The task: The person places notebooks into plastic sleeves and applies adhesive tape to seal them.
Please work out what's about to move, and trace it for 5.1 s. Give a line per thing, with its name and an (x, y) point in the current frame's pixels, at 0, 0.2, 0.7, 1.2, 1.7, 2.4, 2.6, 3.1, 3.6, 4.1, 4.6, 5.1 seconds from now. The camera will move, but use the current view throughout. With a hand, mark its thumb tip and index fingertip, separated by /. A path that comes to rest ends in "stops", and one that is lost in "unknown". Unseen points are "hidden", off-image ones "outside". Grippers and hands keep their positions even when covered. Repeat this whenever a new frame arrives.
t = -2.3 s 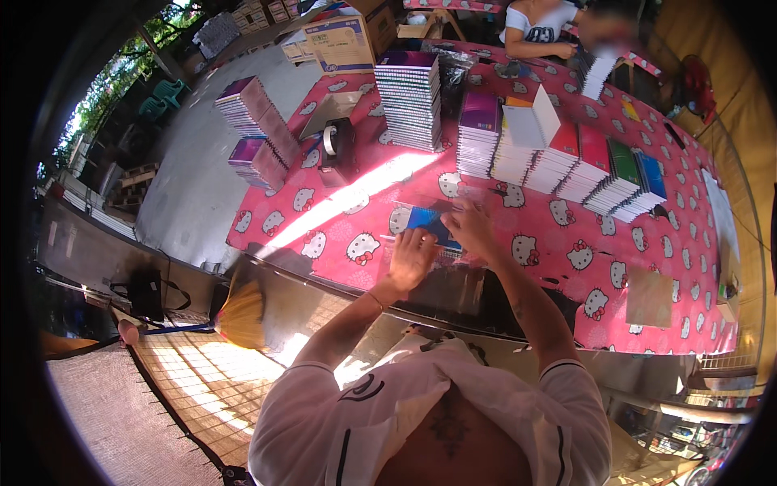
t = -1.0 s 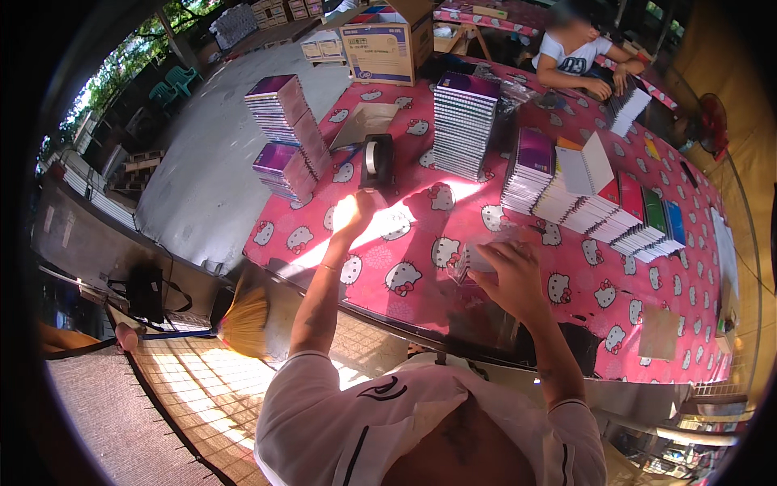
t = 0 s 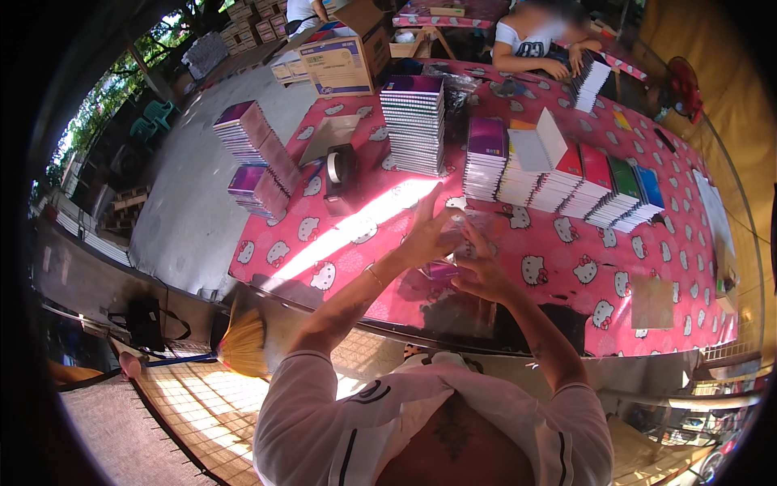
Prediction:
left hand: (459, 238)/(466, 211) (452, 234)/(441, 196) (437, 267)/(441, 246) (446, 244)/(446, 234) (444, 247)/(440, 233) (338, 188)/(335, 192) (335, 196)/(333, 194) (436, 231)/(434, 225) (452, 232)/(455, 219) (449, 274)/(431, 240) (377, 210)/(373, 199) (330, 205)/(330, 206)
right hand: (456, 279)/(450, 261) (461, 249)/(461, 230) (455, 263)/(452, 247) (451, 259)/(454, 244) (450, 251)/(450, 235) (456, 245)/(460, 227) (460, 245)/(464, 226) (461, 245)/(467, 226) (458, 246)/(468, 229) (474, 269)/(460, 258) (468, 253)/(467, 238) (428, 275)/(430, 262)

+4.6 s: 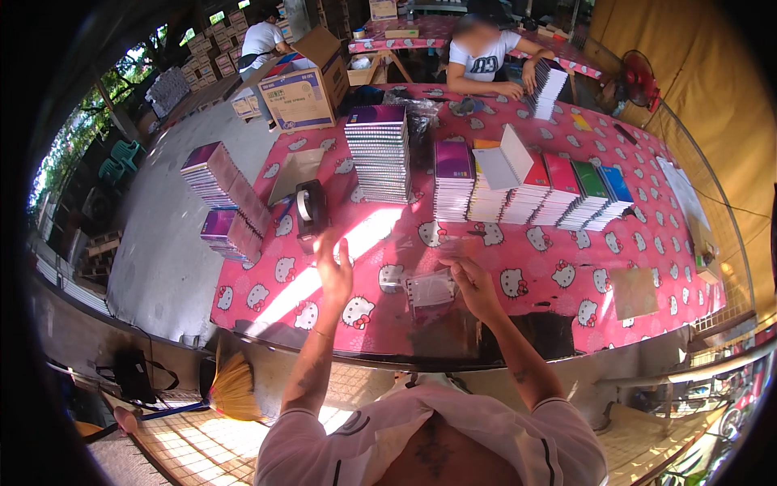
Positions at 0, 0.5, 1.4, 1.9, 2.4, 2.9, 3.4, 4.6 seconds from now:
plastic-wrapped notebook bundle: (431, 294) (421, 297) (422, 300) (426, 309) (426, 308) (429, 316) (426, 313) (422, 300)
left hand: (348, 248)/(342, 237) (299, 246)/(299, 247) (417, 283)/(423, 280) (436, 278)/(430, 235) (416, 286)/(415, 268) (424, 300)/(430, 282) (412, 308)/(417, 295) (304, 230)/(305, 229)
right hand: (444, 278)/(441, 263) (409, 306)/(408, 293) (438, 318)/(439, 287) (433, 319)/(427, 293) (420, 280)/(412, 259) (432, 303)/(427, 274) (426, 303)/(425, 290) (434, 282)/(432, 269)

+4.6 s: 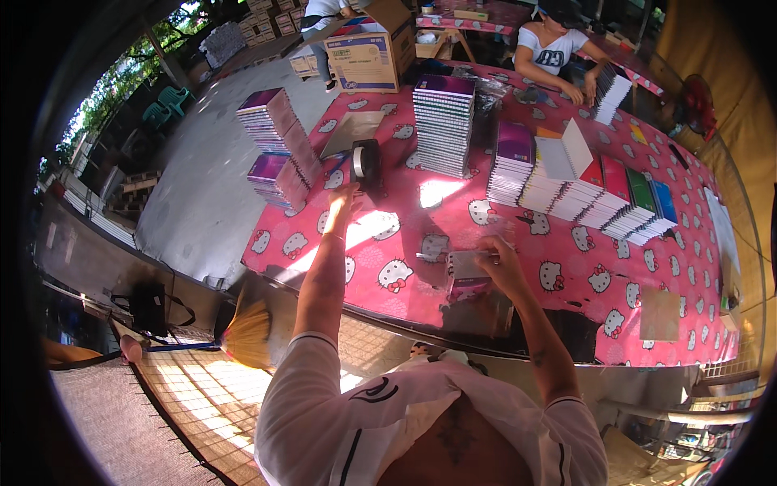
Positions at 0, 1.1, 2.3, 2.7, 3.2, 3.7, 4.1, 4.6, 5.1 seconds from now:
plastic-wrapped notebook bundle: (469, 271) (469, 269) (274, 157) stops
blue spiral notebook: (664, 202) (664, 202) (664, 202) (662, 199) (609, 289) (609, 289) hidden hidden hidden
green spiral notebook: (641, 191) (641, 191) (641, 191) (642, 185) (618, 292) (648, 297) stops
pink spiral notebook: (616, 177) (616, 177) (616, 177) (616, 177) (616, 177) (619, 183) (594, 295) (603, 304) (603, 304)
yellow spiral notebook: hidden hidden (558, 156) (558, 156) (558, 156) (540, 149) (562, 155) (616, 266) (607, 274)
left hand: (355, 186)/(356, 185) (448, 275)/(449, 251) (487, 199)/(481, 169) (633, 210)/(639, 193) (583, 304)/(592, 284) (539, 184)/(539, 165) (552, 182)/(570, 166) (603, 256)/(605, 248) (587, 285)/(585, 273)
right hand: (478, 259)/(478, 246) (500, 263)/(494, 243) (594, 236)/(607, 221) (657, 238)/(661, 224) (629, 241)/(635, 227) (611, 206)/(613, 191) (597, 295)/(590, 286) (634, 234)/(637, 219) (620, 270)/(614, 253)

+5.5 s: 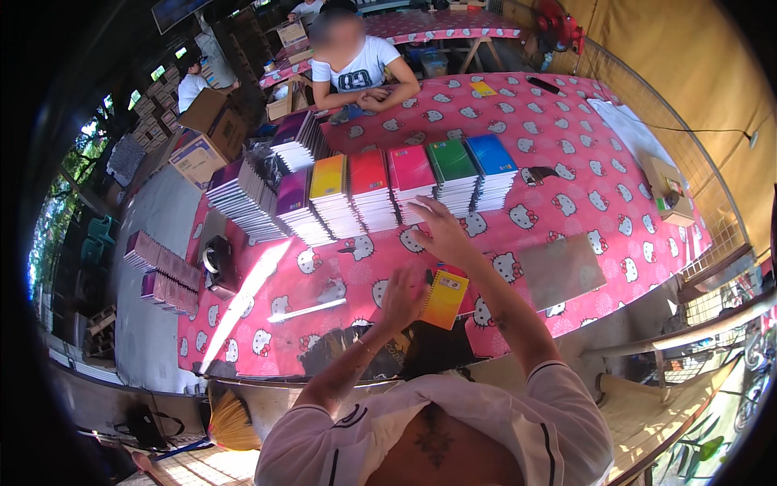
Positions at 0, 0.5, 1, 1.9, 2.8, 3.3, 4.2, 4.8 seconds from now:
red spiral notebook: (368, 171) (377, 205) (457, 266) hidden hidden hidden hidden hidden
yellow spiral notebook: (328, 176) (325, 181) (450, 295) (464, 295) (464, 295) (464, 295) hidden hidden
green spiral notebook: (450, 160) (450, 160) (450, 160) (458, 286) (451, 289) hidden hidden hidden
red spiral notebook: hidden (370, 172) (370, 172) (422, 252) (425, 310) (425, 310) hidden hidden
pink spiral notebook: (410, 168) (410, 168) (410, 168) (410, 168) (436, 237) (411, 287) hidden hidden
blue spiral notebook: (490, 154) (490, 154) (490, 154) (490, 154) (493, 155) (431, 287) (431, 306) (431, 299)
left hand: (419, 284)/(408, 260) (317, 212)/(319, 200) (434, 281)/(434, 268) (378, 230)/(393, 224) (434, 245)/(433, 234) (406, 308)/(421, 285) (431, 312)/(419, 271) (441, 299)/(421, 268)
right hand: (413, 234)/(411, 203) (404, 215)/(396, 204) (462, 236)/(453, 212) (441, 304)/(435, 293) (494, 194)/(490, 172) (440, 318)/(438, 304) (443, 313)/(456, 263) (427, 305)/(441, 270)

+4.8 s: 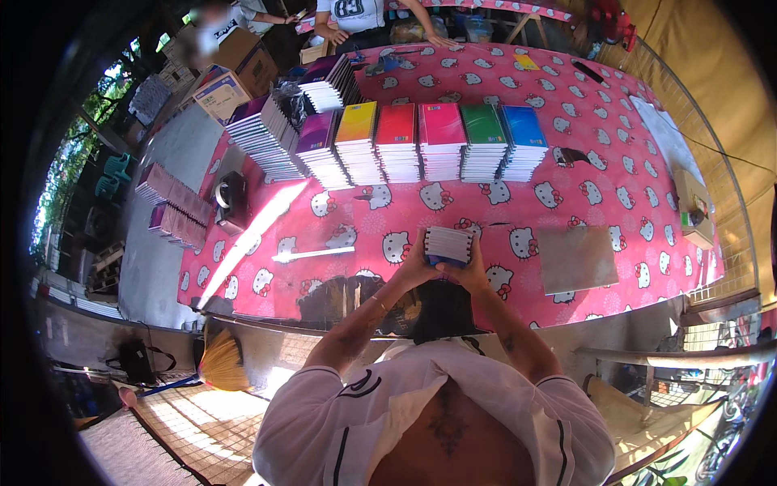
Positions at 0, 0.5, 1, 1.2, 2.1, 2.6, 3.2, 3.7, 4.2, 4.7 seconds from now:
stack of assorted spiral notebooks: (448, 247) (442, 259) (465, 268) (472, 279) (439, 270) (434, 260) (437, 263) (416, 283) (324, 273) (323, 255)
blue spiral notebook: (442, 262) (443, 257) (496, 125) (520, 125) stops
purple spiral notebook: (317, 131) (317, 131) (317, 131) (317, 131) (432, 231) (430, 249) hidden hidden hidden hidden
left hand: (452, 263)/(437, 228) (433, 245)/(423, 240) (487, 111)/(482, 111) (425, 126)/(412, 113) (411, 218)/(414, 210) (423, 277)/(414, 238) (437, 283)/(423, 225) (408, 309)/(404, 268) (304, 275)/(310, 269) (305, 253)/(307, 252)
right hand: (437, 267)/(457, 234) (464, 248)/(449, 248) (482, 256)/(464, 254) (495, 268)/(475, 265) (457, 240)/(447, 240) (438, 258)/(443, 235) (428, 282)/(444, 248) (427, 287)/(417, 268) (340, 259)/(340, 254) (339, 241)/(348, 243)

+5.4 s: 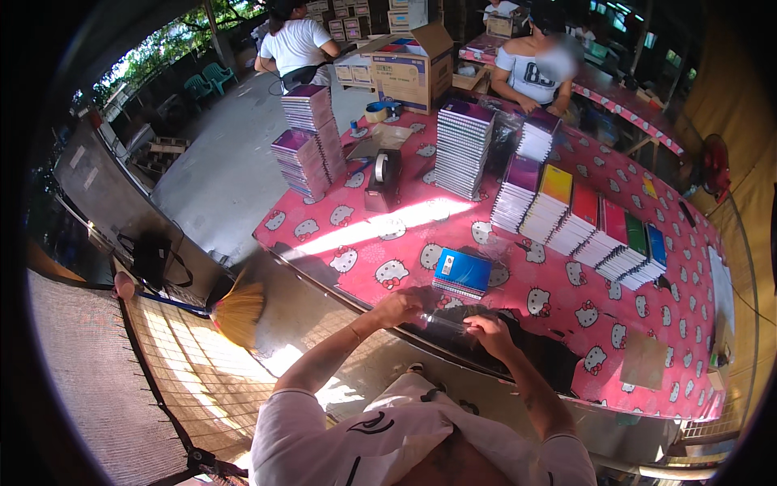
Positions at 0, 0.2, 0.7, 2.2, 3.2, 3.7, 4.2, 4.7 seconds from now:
clear plastic sleeve: (446, 317) (440, 315) (446, 272) (478, 244) (482, 254) (479, 256) (468, 247) (488, 252)
left hand: (422, 315)/(422, 311) (420, 315)/(420, 311) (420, 261)/(421, 260) (469, 236)/(470, 229) (456, 275)/(460, 266) (441, 277)/(443, 256) (370, 192)/(370, 191) (437, 245)/(436, 248)
right hand: (467, 331)/(468, 322) (465, 323)/(468, 318) (467, 295)/(476, 277) (440, 300)/(450, 277) (448, 297)/(456, 273) (469, 289)/(470, 274) stops

